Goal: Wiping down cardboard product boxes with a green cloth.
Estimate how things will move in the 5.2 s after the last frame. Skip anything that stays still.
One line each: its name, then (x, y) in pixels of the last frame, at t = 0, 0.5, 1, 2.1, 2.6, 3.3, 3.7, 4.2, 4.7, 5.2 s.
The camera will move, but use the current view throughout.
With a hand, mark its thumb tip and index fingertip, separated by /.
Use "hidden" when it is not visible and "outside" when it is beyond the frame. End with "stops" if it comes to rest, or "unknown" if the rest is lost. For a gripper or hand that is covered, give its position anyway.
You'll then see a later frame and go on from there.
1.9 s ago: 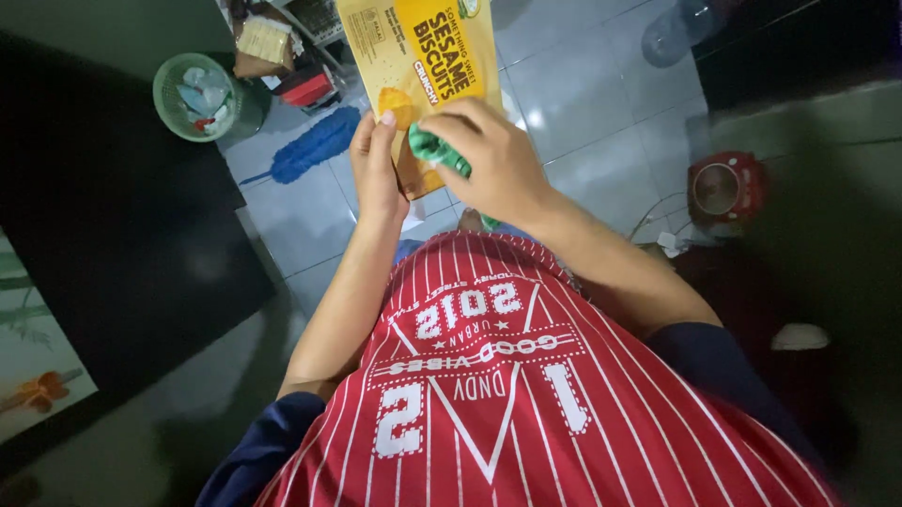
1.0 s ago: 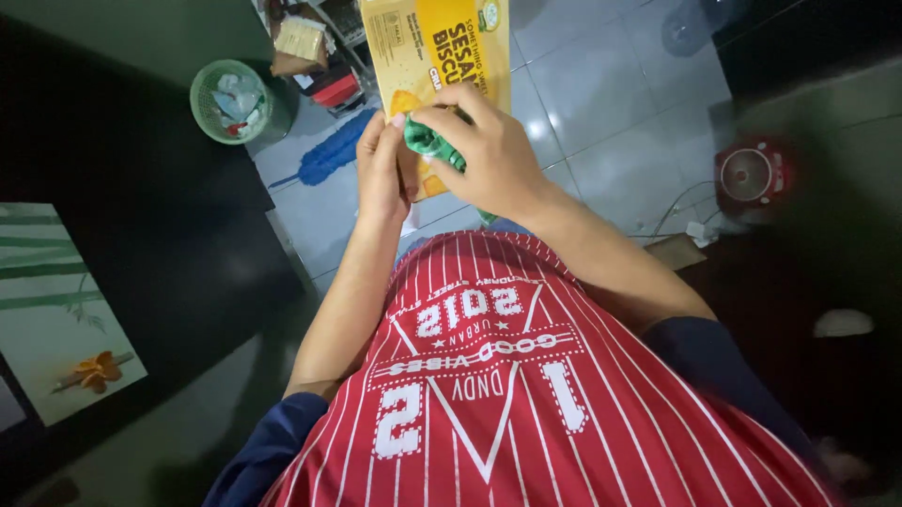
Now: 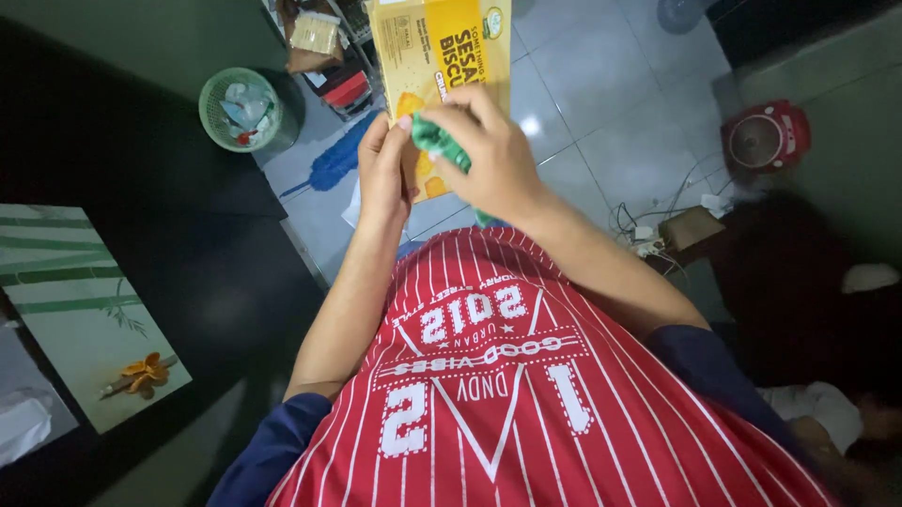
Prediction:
yellow sesame biscuit box: (445, 82) (437, 78) (443, 81) (381, 101) (363, 95) (358, 64) (376, 33) (419, 13) (430, 14) (433, 19)
green cloth: (443, 145) (433, 151) (454, 151) (401, 111) (398, 90) (388, 104) (424, 53) outside (453, 0) (433, 24)
left hand: (404, 122)/(416, 116) (402, 119)/(410, 117) (403, 121)/(412, 114) (354, 143)/(362, 134) (329, 135)/(345, 132) (316, 102)/(336, 104) (342, 80)/(357, 83) (382, 60)/(394, 56) (395, 59)/(406, 54) (393, 65)/(405, 62)
right hand: (441, 143)/(437, 101) (434, 149)/(429, 104) (453, 146)/(451, 107) (394, 111)/(374, 72) (383, 92)/(369, 49) (373, 108)/(358, 65) (406, 59)/(392, 13) outside (438, 8)/outside (426, 31)/outside

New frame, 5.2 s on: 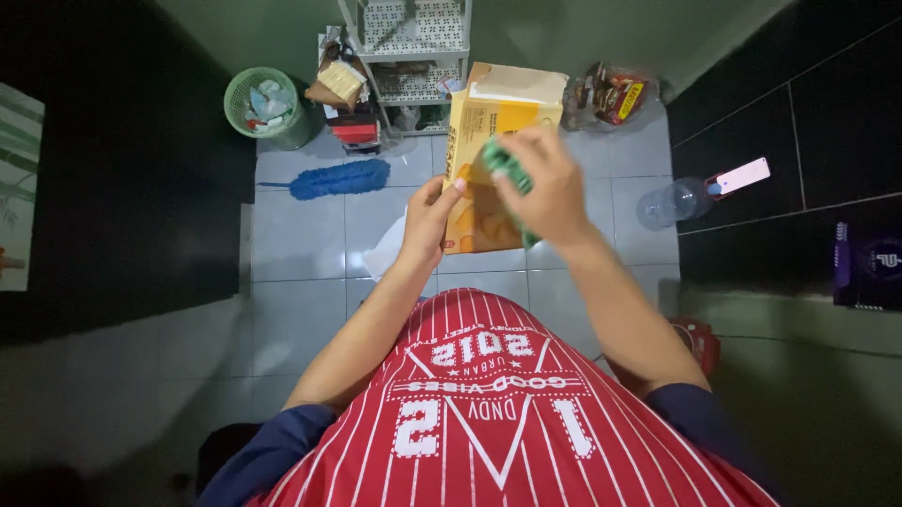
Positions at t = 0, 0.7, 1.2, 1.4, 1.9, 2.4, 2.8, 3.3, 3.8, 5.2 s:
yellow sesame biscuit box: (499, 165) (490, 170) (476, 164) (468, 165) (437, 160) (447, 153) (458, 139) (454, 138) (440, 138) (410, 126)
green cloth: (507, 172) (508, 191) (496, 174) (480, 165) (439, 206) (437, 211) (470, 190) (475, 194) (467, 193) (417, 191)
left hand: (458, 182)/(465, 183) (451, 183)/(457, 180) (436, 184)/(442, 174) (424, 180)/(430, 170) (393, 171)/(404, 174) (402, 167)/(412, 174) (415, 157)/(426, 160) (417, 164)/(426, 167) (407, 162)/(416, 165) (372, 142)/(383, 149)
right hand: (500, 174)/(504, 141) (499, 187)/(505, 154) (484, 169)/(494, 135) (467, 156)/(479, 122) (429, 199)/(435, 166) (432, 208)/(438, 176) (460, 187)/(466, 153) (471, 191)/(467, 156) (460, 193)/(455, 155) (413, 191)/(416, 158)

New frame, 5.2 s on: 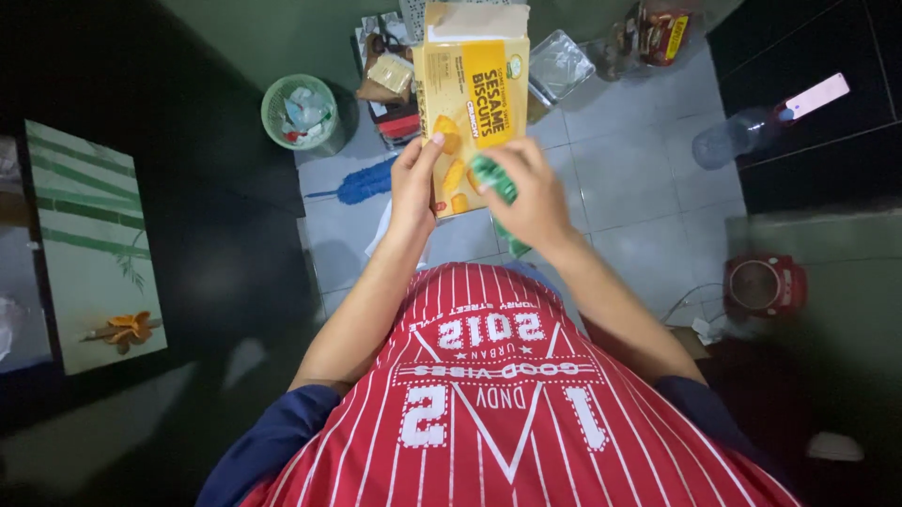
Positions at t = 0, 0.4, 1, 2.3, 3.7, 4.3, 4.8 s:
yellow sesame biscuit box: (474, 115) (485, 117) (504, 123) (503, 135) (517, 162) (528, 170) (539, 178)
green cloth: (495, 183) (537, 164) (535, 180) (536, 122) (558, 204) (552, 208) (551, 196)
left hand: (437, 138)/(447, 144) (451, 139)/(459, 149) (472, 152)/(480, 151) (462, 156)/(466, 152) (482, 181)/(487, 183) (492, 189)/(497, 188) (501, 196)/(502, 194)
right hand: (489, 183)/(492, 149) (520, 161)/(527, 127) (530, 178)/(525, 144) (518, 117)/(524, 80) (542, 205)/(550, 174) (544, 202)/(550, 170) (540, 196)/(548, 161)

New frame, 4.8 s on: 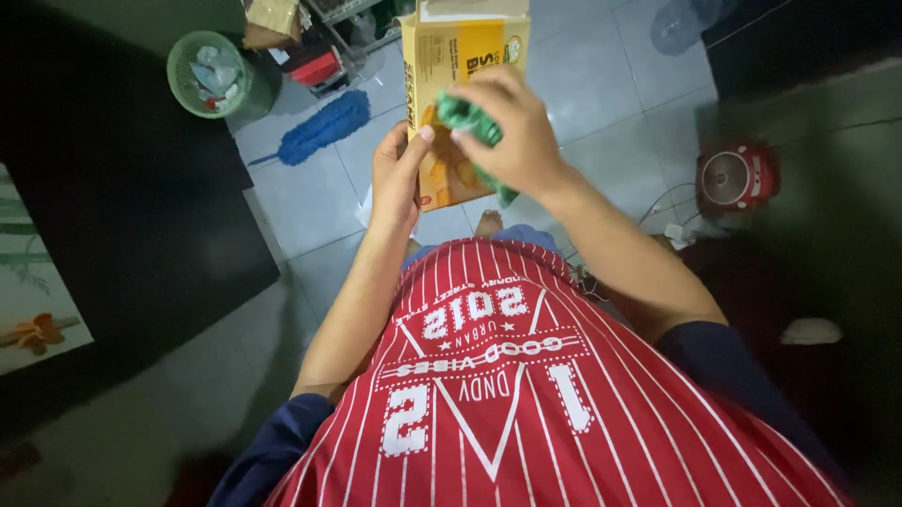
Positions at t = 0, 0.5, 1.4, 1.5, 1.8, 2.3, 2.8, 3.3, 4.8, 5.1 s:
yellow sesame biscuit box: (467, 99) (463, 97) (459, 90) (459, 92) (457, 85) (439, 80) (428, 80) (430, 79) (457, 78) (453, 80)
green cloth: (472, 124) (470, 123) (463, 151) (472, 143) (464, 151) (465, 141) (474, 139) (504, 113) (454, 163) (519, 97)
left hand: (425, 130)/(430, 125) (426, 127)/(430, 127) (422, 118)/(428, 117) (423, 118)/(429, 116) (422, 115)/(430, 117) (403, 112)/(413, 107) (392, 113)/(403, 114) (395, 111)/(407, 109) (411, 106)/(422, 114) (411, 110)/(425, 108)
right hand: (461, 125)/(459, 82) (463, 125)/(460, 84) (459, 148)/(457, 109) (467, 141)/(463, 103) (464, 144)/(458, 107) (468, 136)/(460, 96) (469, 141)/(462, 107) (483, 122)/(483, 82) (460, 157)/(446, 121) (496, 99)/(502, 54)

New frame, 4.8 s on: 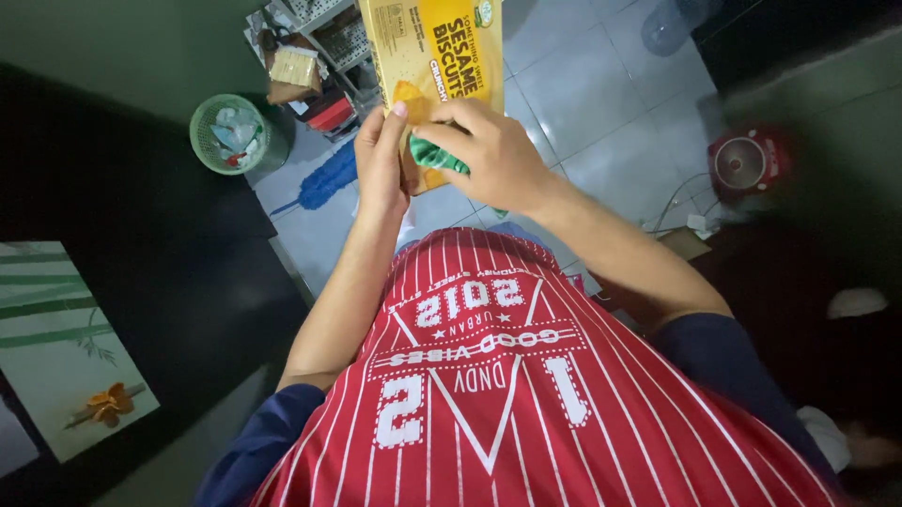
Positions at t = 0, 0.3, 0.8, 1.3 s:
yellow sesame biscuit box: (438, 76) (433, 77) (439, 75) (482, 80)
green cloth: (440, 156) (497, 85) (548, 110) (593, 106)
left hand: (395, 108)/(408, 115) (395, 110)/(409, 108) (397, 111)/(412, 114) (432, 127)/(440, 117)
right hand: (446, 150)/(427, 115) (475, 90)/(474, 44) (515, 80)/(527, 61) (551, 74)/(518, 42)

